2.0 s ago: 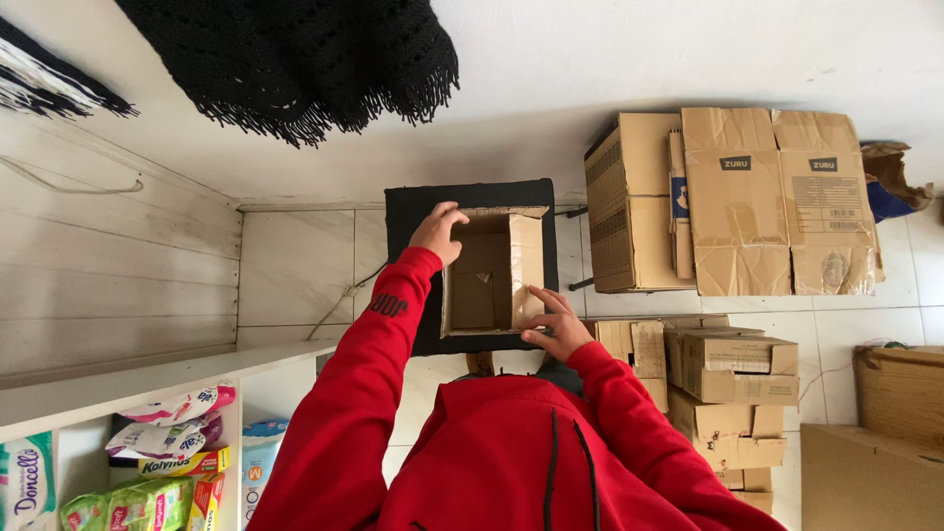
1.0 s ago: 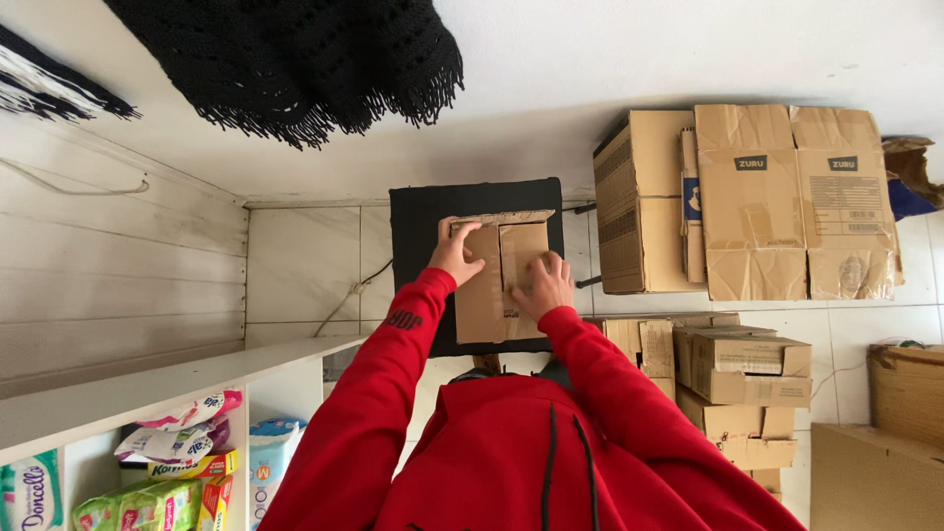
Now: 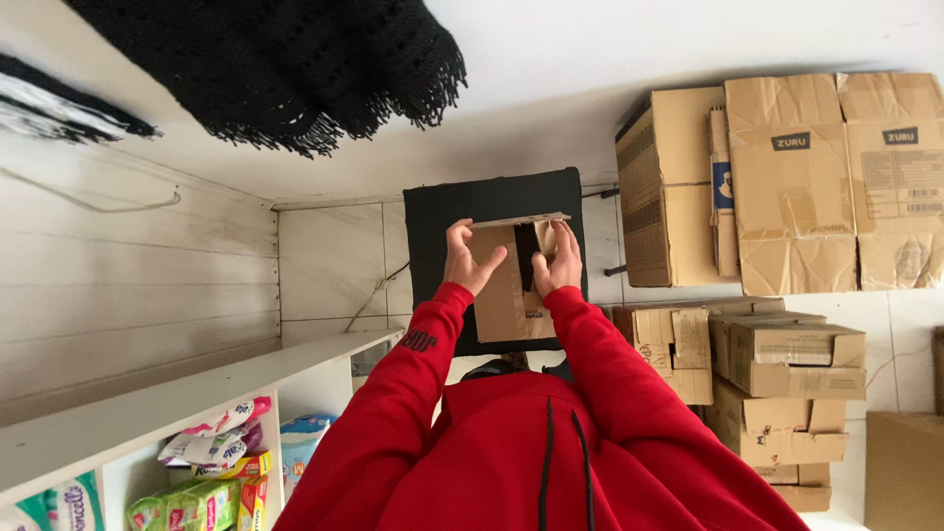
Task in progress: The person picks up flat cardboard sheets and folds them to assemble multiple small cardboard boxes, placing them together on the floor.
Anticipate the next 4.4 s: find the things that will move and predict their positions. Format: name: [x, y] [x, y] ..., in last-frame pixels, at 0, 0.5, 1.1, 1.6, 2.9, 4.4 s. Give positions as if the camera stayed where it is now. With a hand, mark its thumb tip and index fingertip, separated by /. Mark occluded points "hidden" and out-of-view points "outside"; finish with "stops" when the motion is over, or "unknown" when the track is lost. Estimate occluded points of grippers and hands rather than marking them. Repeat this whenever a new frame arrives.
small brown cardboard box with round stamp: [515, 277] [516, 275] [518, 274] [519, 280] [568, 319] outside
left hand: [504, 247]/[470, 232] [502, 247]/[479, 235] [491, 251]/[483, 240] [509, 278]/[486, 242] [549, 346]/[523, 283] outside
right hand: [537, 254]/[552, 219] [551, 254]/[562, 224] [584, 246]/[583, 226] [521, 256]/[545, 232] [572, 337]/[627, 312] outside

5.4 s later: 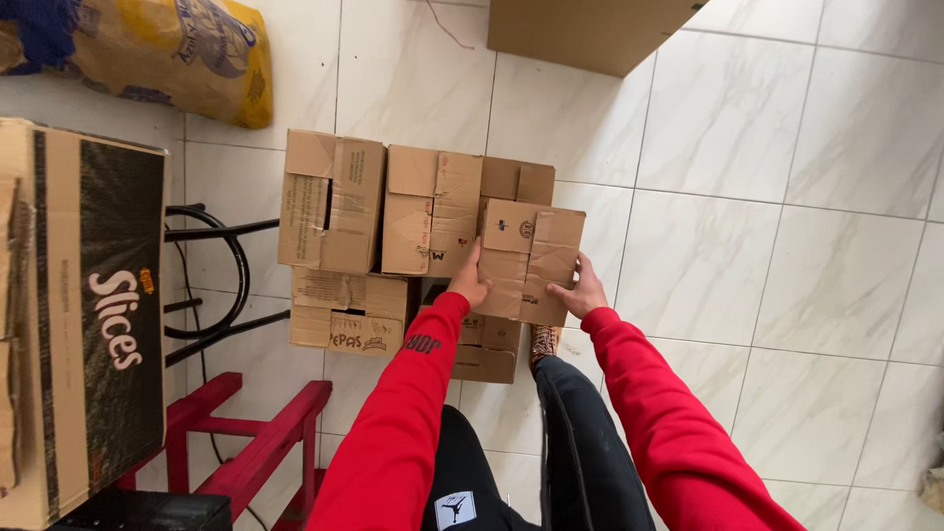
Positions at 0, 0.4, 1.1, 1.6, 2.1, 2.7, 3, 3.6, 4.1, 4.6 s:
brown ZURU cardboard box: [9, 324] [9, 324] [9, 324] [9, 324] [9, 324] [9, 324] [9, 324] outside [41, 289] outside
left hand: [490, 279]/[480, 239] [481, 270]/[473, 236] [464, 322]/[455, 291] [459, 443]/[441, 403] outside outside outside outside outside outside
right hand: [544, 286]/[573, 250] [544, 277]/[566, 245] [570, 327]/[587, 295] [588, 404]/[582, 384] [460, 486]/[454, 467] outside [185, 515]/[180, 503] outside outside outside

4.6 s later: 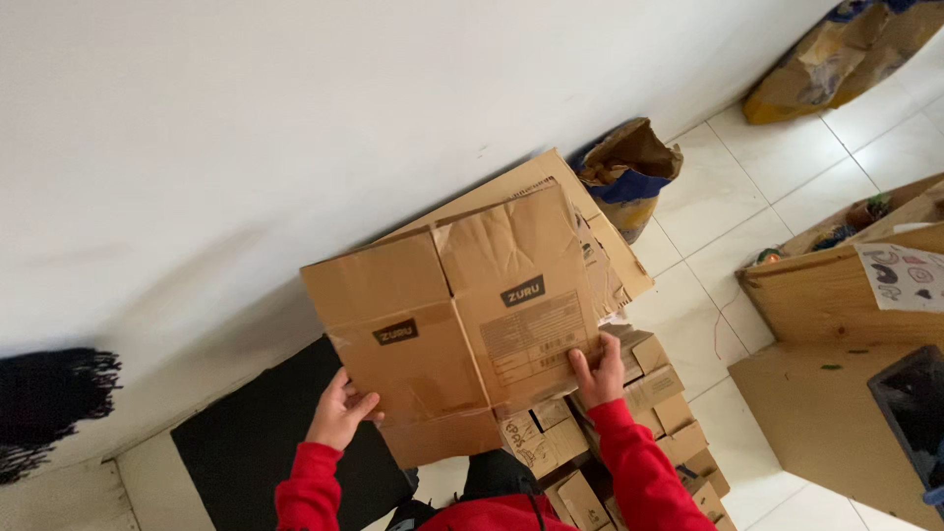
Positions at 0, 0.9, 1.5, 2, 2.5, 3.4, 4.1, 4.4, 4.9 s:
brown ZURU cardboard box: [460, 322] [259, 473] [276, 469] [245, 486] [230, 506] [224, 524] [239, 503] [235, 503] [253, 492]
left hand: [378, 396]/[369, 366] outside outside outside outside outside/[104, 484] outside/[101, 481] outside/[92, 480] [130, 520]/[109, 481]
right hand: [574, 349]/[592, 339] [347, 440]/[351, 430] [328, 466]/[324, 420] outside/[255, 487] outside outside outside outside outside/[242, 484]

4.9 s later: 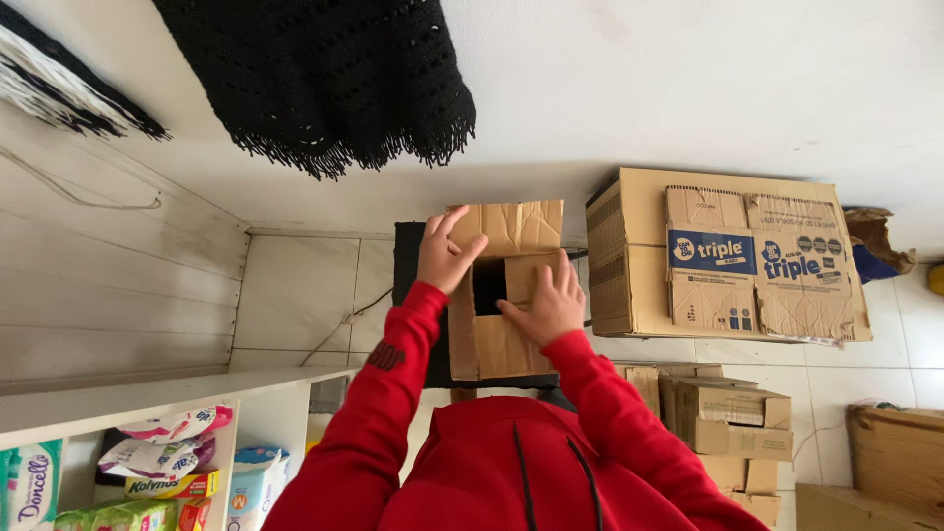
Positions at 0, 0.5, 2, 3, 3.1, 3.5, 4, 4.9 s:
left hand: [486, 238]/[466, 206] [485, 244]/[449, 210] [460, 269]/[461, 280] [497, 312]/[526, 295] [494, 308]/[527, 293] [494, 314]/[519, 296] [462, 278]/[472, 270] [405, 270]/[429, 269]
right hand: [499, 309]/[540, 272] [529, 285]/[549, 235] [565, 262]/[570, 241] [537, 271]/[552, 245] [536, 272]/[550, 245] [529, 274]/[543, 248] [510, 286]/[540, 250] [573, 273]/[574, 251]

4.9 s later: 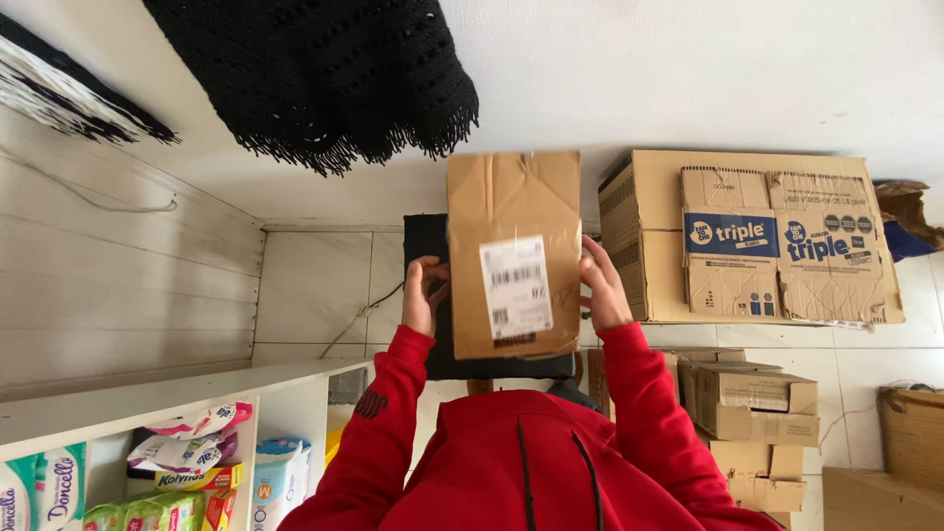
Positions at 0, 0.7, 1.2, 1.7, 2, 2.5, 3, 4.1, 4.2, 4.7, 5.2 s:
brown ZURU cardboard box: [513, 263] [504, 301] [503, 300] [507, 299] [501, 292] [501, 296] [499, 294] [505, 297] [505, 297] [519, 327] [624, 448]
left hand: [413, 262]/[437, 260] [477, 313]/[451, 286] [458, 326]/[454, 265] [470, 323]/[454, 265] [495, 332]/[487, 272] [520, 307]/[497, 284] [481, 236]/[462, 257] [480, 289]/[455, 276] [470, 287]/[454, 283] [468, 307]/[466, 316] [599, 428]/[584, 388]
right hand: [583, 260]/[584, 237] [525, 372]/[546, 299] [529, 336]/[534, 332] [503, 313]/[528, 260] [497, 290]/[529, 244] [526, 276]/[539, 240] [538, 271]/[545, 244] [511, 281]/[541, 238] [514, 278]/[558, 238] [539, 315]/[557, 313] [655, 462]/[657, 455]

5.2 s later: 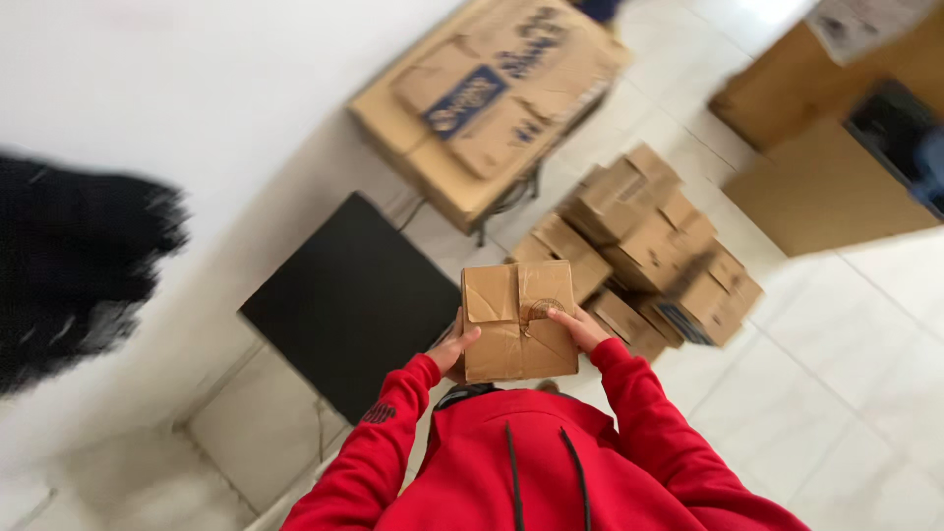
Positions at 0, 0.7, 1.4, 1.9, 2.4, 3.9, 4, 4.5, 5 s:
brown ZURU cardboard box: [518, 320] [688, 400] [655, 366] [643, 334] [639, 325] [639, 325] [639, 325] hidden hidden
left hand: [482, 325]/[462, 306] [669, 414]/[645, 349] [621, 364]/[624, 327] [615, 332]/[612, 303] [596, 334]/[592, 312] [480, 213]/[474, 206] [475, 193]/[469, 185] [460, 143]/[438, 141] [460, 131]/[448, 134]
right hand: [538, 309]/[549, 301] [721, 417]/[721, 408] [666, 375]/[676, 384] [659, 343]/[670, 346] [654, 371]/[667, 374] [596, 213]/[593, 207] [590, 189]/[586, 185] [569, 71]/[569, 63] [563, 42]/[579, 16]

